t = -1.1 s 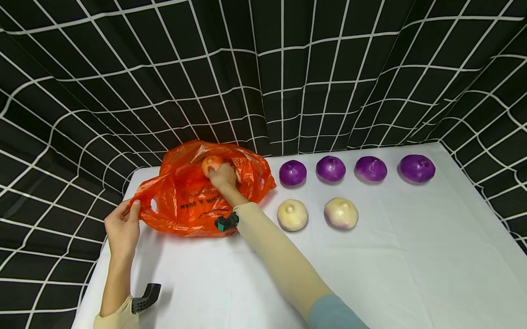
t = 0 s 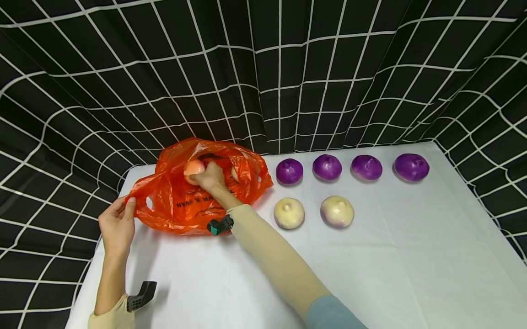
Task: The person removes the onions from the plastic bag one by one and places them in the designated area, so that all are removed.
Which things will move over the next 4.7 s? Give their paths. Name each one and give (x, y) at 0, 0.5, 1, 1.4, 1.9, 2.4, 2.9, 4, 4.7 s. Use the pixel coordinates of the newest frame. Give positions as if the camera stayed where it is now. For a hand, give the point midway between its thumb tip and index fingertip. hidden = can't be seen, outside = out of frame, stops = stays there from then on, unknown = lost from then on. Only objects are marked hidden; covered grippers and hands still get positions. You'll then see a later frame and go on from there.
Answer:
white onion: (195, 171) (190, 177) (191, 181) (193, 180) (200, 183) (222, 174) (262, 166) (346, 168) (373, 189)
right hand: (201, 170) (197, 173) (197, 176) (199, 175) (206, 177) (233, 168) (275, 159) (361, 165) (395, 186)

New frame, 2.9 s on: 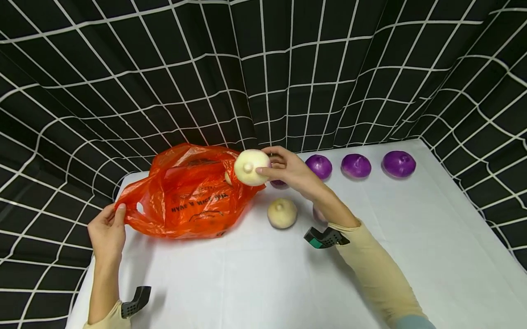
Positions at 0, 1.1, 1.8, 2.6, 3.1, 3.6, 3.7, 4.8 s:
white onion: (252, 167) (333, 167) (361, 186) (371, 208) (375, 209) stops
right hand: (265, 161) (348, 163) (382, 182) (388, 201) (392, 201) (393, 193) (395, 181) (231, 170)

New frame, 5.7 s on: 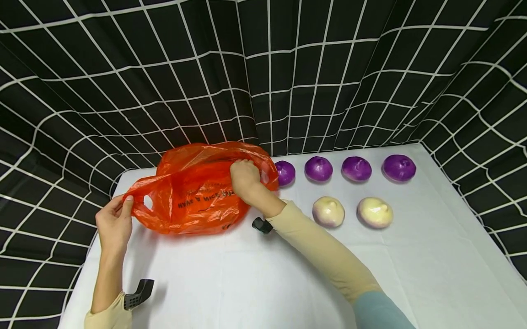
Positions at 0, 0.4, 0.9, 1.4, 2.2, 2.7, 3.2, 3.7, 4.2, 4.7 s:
white onion: hidden hidden (233, 180) (228, 181) (218, 177) (220, 179) (229, 175) (244, 166) (267, 156) (285, 157)
right hand: (242, 174) (243, 172) (241, 181) (235, 184) (223, 174) (224, 173) (234, 167) (252, 159) (276, 149) (297, 149)

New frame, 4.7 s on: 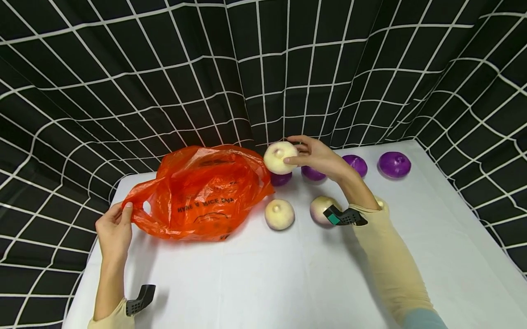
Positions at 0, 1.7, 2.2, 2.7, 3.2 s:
white onion: (281, 157) hidden (413, 201) (414, 210) (414, 208)

